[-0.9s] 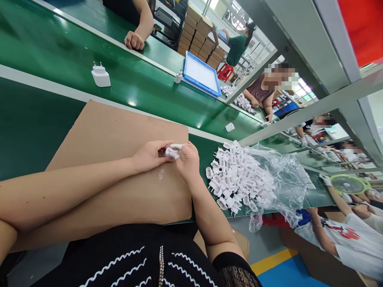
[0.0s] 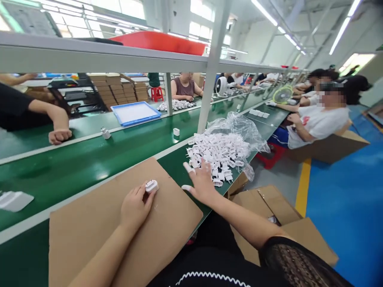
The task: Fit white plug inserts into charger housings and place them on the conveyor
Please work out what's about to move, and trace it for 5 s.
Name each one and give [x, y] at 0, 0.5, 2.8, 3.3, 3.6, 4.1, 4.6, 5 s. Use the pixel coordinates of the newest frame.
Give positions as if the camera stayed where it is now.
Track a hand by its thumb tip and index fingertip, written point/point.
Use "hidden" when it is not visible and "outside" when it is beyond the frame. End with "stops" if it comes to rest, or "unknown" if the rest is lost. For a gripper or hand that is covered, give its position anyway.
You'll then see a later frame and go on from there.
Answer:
white charger housing: [151, 187] [153, 185] hidden hidden hidden [56, 186] stops
white plug insert: [151, 184] [152, 182] hidden hidden hidden [49, 183] stops
white charger housing: [177, 133] [177, 133] [177, 133] [165, 155] [159, 168] [149, 187] [149, 184] [149, 184]
white plug insert: hidden hidden hidden hidden hidden [157, 169] [158, 175] [161, 182]
right hand: [182, 185]/[186, 166] [193, 178]/[200, 165] unknown

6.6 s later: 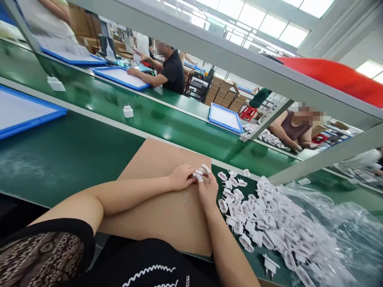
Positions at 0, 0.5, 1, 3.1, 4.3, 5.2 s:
white charger housing: [197, 175] [198, 177] [196, 178] [103, 92] stops
white plug insert: [199, 171] [200, 168] [198, 170] [99, 88] stops
left hand: [198, 181]/[200, 174] [200, 177]/[202, 177] [198, 178]/[199, 180] [195, 150]/[194, 147] [192, 143]/[189, 140] unknown
right hand: [201, 177]/[204, 166] [199, 182]/[200, 168] [201, 185]/[201, 175] [192, 194]/[188, 182] [187, 184]/[192, 174] [187, 184]/[192, 173]

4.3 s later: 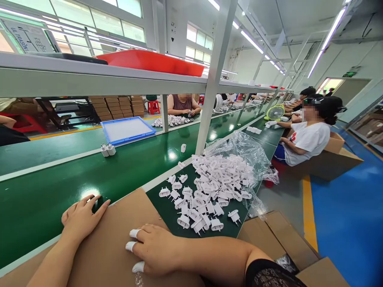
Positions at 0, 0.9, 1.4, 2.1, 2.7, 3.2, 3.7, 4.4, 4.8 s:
right hand: [129, 274]/[128, 246] [129, 275]/[128, 246] [128, 275]/[128, 245] [129, 275]/[127, 245] [128, 275]/[127, 246] [128, 275]/[127, 246] [129, 275]/[127, 245] [140, 270]/[127, 254] [159, 208]/[157, 197]

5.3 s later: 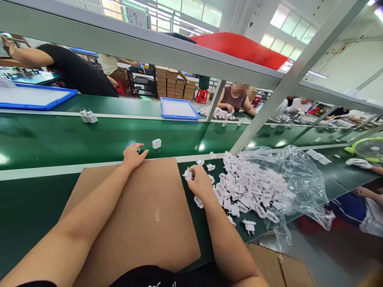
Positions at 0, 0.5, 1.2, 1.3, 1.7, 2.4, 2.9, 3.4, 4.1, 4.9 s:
white charger housing: [157, 143] [158, 146] [160, 189] [160, 191] [155, 192] [142, 197] [148, 197] [139, 164] [73, 154] [73, 154]
white plug insert: [189, 175] [186, 186] [162, 196] [158, 195] [137, 198] [115, 206] [136, 203] [139, 162] [67, 150] [67, 150]
left hand: [147, 150]/[143, 145] [162, 150]/[161, 145] [164, 196]/[166, 184] [164, 196]/[167, 185] [164, 196]/[165, 189] [164, 196]/[164, 190] [165, 194]/[164, 186] [150, 163]/[148, 163] [160, 171]/[161, 169] [165, 193]/[172, 182]
right hand: [192, 179]/[189, 174] [176, 183]/[179, 173] [171, 183]/[173, 177] [171, 182]/[174, 175] [168, 184]/[169, 172] [167, 189]/[161, 187] [165, 190]/[163, 184] [161, 195]/[161, 184] [159, 197]/[160, 202] [170, 187]/[165, 195]

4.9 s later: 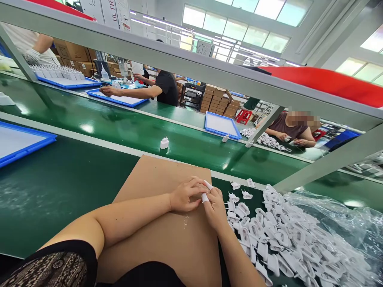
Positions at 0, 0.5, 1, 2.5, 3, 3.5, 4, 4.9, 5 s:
left hand: [201, 199]/[209, 192] [199, 198]/[209, 193] [199, 196]/[208, 193] [197, 196]/[207, 195] [198, 197]/[208, 194] [198, 196]/[207, 195] [197, 199]/[206, 197] stops
right hand: [205, 195]/[199, 201] [203, 198]/[196, 199] [202, 198]/[198, 203] [199, 198]/[201, 210] [198, 199]/[201, 209] [200, 197]/[202, 209] [202, 201]/[200, 209] [199, 205]/[198, 213] [199, 205]/[199, 213]

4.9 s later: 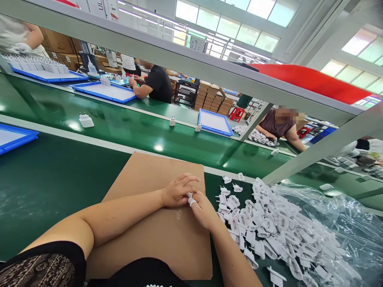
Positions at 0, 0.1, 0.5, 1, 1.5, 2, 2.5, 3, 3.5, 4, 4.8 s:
right hand: [191, 199]/[190, 207] [191, 199]/[191, 207] [192, 197]/[192, 206] [200, 192]/[192, 193] [199, 192]/[191, 194] [202, 191]/[192, 191] [201, 190]/[191, 189] [194, 191]/[193, 182] [197, 196]/[190, 185] [192, 193]/[188, 183] [194, 192]/[189, 185]

